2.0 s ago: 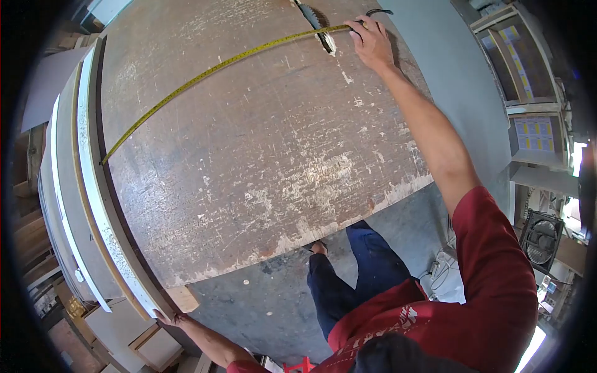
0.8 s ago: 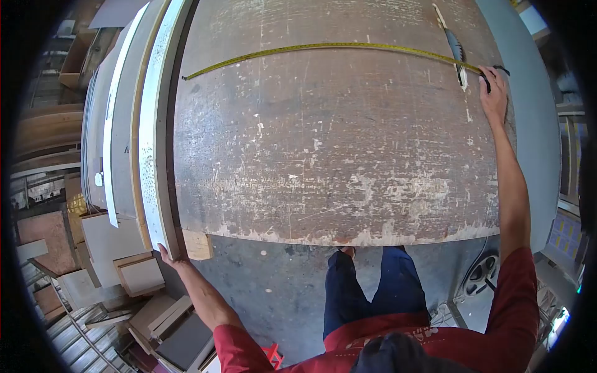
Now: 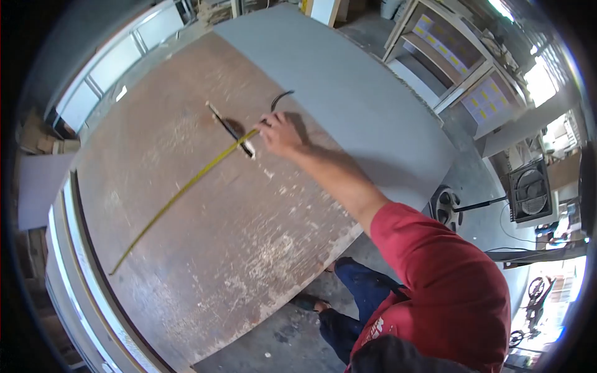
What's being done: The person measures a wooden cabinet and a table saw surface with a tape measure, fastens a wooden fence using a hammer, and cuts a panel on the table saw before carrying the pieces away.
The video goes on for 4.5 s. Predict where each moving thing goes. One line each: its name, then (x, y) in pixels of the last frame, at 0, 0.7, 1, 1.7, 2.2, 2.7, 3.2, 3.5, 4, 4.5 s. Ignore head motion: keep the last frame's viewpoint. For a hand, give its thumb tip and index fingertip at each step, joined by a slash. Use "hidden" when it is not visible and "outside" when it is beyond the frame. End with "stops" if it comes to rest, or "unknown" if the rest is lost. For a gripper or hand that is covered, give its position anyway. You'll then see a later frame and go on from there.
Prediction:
yellow tape measure with black case: (265, 125) (451, 269) (485, 239) (523, 150) (514, 93) (493, 58) (499, 67) stops
left hand: outside (349, 300)/(338, 291) (415, 273)/(407, 264) (453, 194)/(446, 190) (442, 143)/(438, 143) (450, 126)/(445, 127) (464, 128)/(458, 130) (465, 127)/(459, 129) (468, 131)/(461, 131) (471, 145)/(465, 148)
right hand: (264, 134)/(256, 125) (449, 275)/(440, 272) (485, 243)/(478, 240) (522, 149)/(522, 147) (513, 91)/(512, 91) (493, 57)/(492, 57) (498, 67)/(498, 66) stops

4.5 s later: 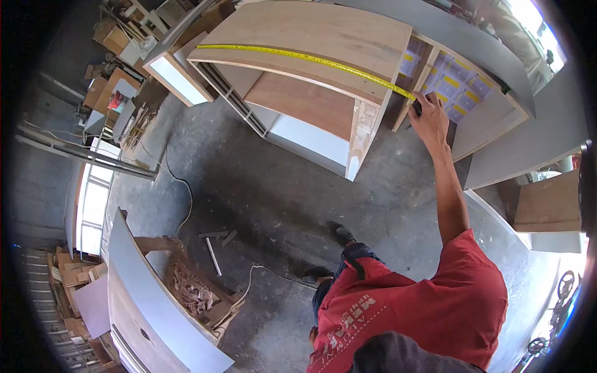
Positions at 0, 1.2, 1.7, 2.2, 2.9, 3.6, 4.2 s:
yellow tape measure with black case: (417, 104) (203, 337) (181, 356) (154, 343) (149, 337) stops
white fence board with wooden edges: (128, 349) (128, 349) (128, 349) (128, 349) (128, 349) (147, 367) (156, 372)
left hand: (312, 320)/(310, 317) outside outside outside outside outside outside
right hand: (413, 106)/(416, 93) (199, 340)/(199, 334) (181, 359)/(180, 355) (156, 345)/(153, 341) (149, 338)/(147, 335) stops

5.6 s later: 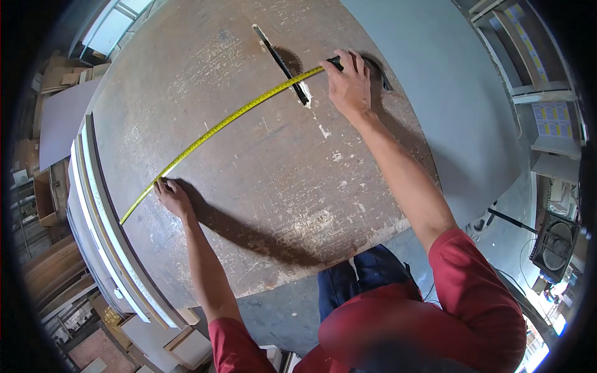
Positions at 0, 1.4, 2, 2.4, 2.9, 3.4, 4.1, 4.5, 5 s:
yellow tape measure with black case: (335, 64) (335, 63) (335, 63) (335, 63) (336, 63) (312, 85) (312, 80) stops
right hand: (333, 76)/(324, 63) (335, 79)/(330, 65) (334, 79)/(330, 65) (334, 79)/(329, 65) (333, 80)/(329, 64) (305, 96)/(303, 74) (158, 175)/(153, 160) (150, 191)/(135, 166) (150, 193)/(130, 169)

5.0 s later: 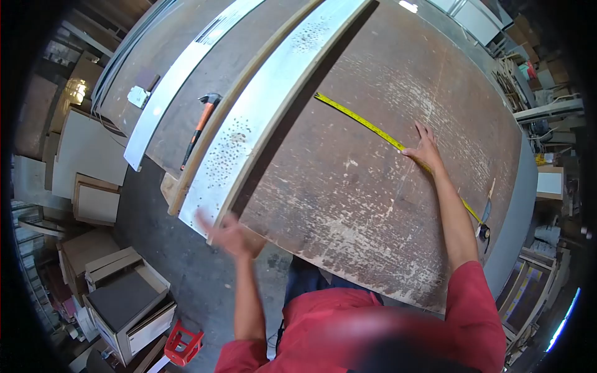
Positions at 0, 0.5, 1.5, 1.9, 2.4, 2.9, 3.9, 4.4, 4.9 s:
white fence board with wooden edges: (261, 103) (274, 106) (270, 117) (269, 116) (273, 113) stops
left hand: (226, 215)/(199, 211) (198, 215)/(190, 212) (197, 223)/(204, 210) (196, 224)/(204, 210) (197, 224)/(206, 209) (189, 216)/(176, 210) (443, 196)/(444, 181) stops
right hand: (405, 155)/(418, 122) (405, 154)/(416, 121) (404, 151)/(415, 119) (405, 152)/(415, 120) (406, 152)/(416, 121) (404, 152)/(416, 122) (478, 214)/(488, 207) (492, 243)/(496, 235) (490, 241)/(494, 234)

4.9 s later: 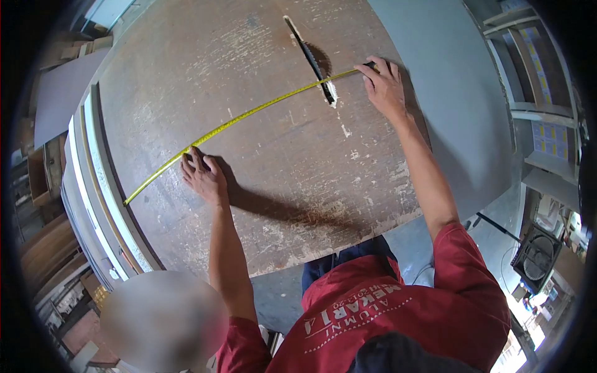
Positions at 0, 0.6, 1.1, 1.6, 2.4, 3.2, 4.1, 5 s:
yellow tape measure with black case: (368, 68) (424, 177) (341, 283) (184, 313) (138, 283) stops
claw hammer with orange and black handle: (132, 263) (132, 263) (132, 263) (132, 263) (127, 257) (160, 280) (149, 262) (112, 240)
left hand: (208, 157)/(193, 147) (224, 267)/(205, 260) (233, 326)/(225, 322) (183, 336)/(180, 320) (139, 289)/(130, 285) (148, 284)/(135, 276) unknown
right hand: (369, 78)/(359, 66) (421, 187)/(420, 174) (328, 292)/(334, 282) (175, 322)/(173, 315) (131, 274)/(128, 263) (159, 296)/(165, 295) (147, 277)/(151, 274) (117, 262)/(119, 257)

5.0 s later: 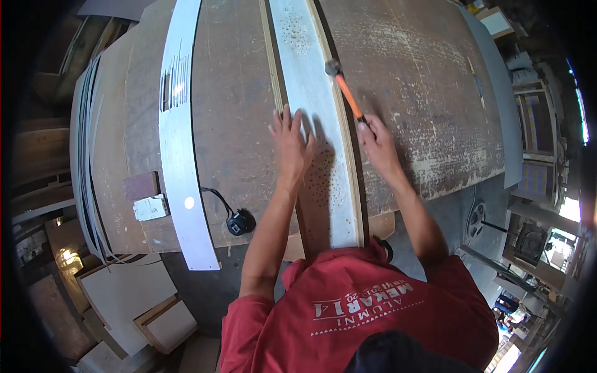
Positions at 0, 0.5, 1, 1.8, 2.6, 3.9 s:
claw hammer with orange and black handle: (348, 97) outside (301, 13) (343, 140) (333, 131) (358, 164)
left hand: (311, 134)/(300, 110) (314, 111)/(310, 96) (314, 111)/(310, 95) (310, 153)/(312, 132) (312, 152)/(311, 133) (313, 145)/(312, 128)
right hand: (360, 127)/(359, 123) (302, 5)/(304, 8) (309, 19)/(312, 26) (364, 161)/(355, 144) (350, 145)/(352, 141) (365, 176)/(369, 174)

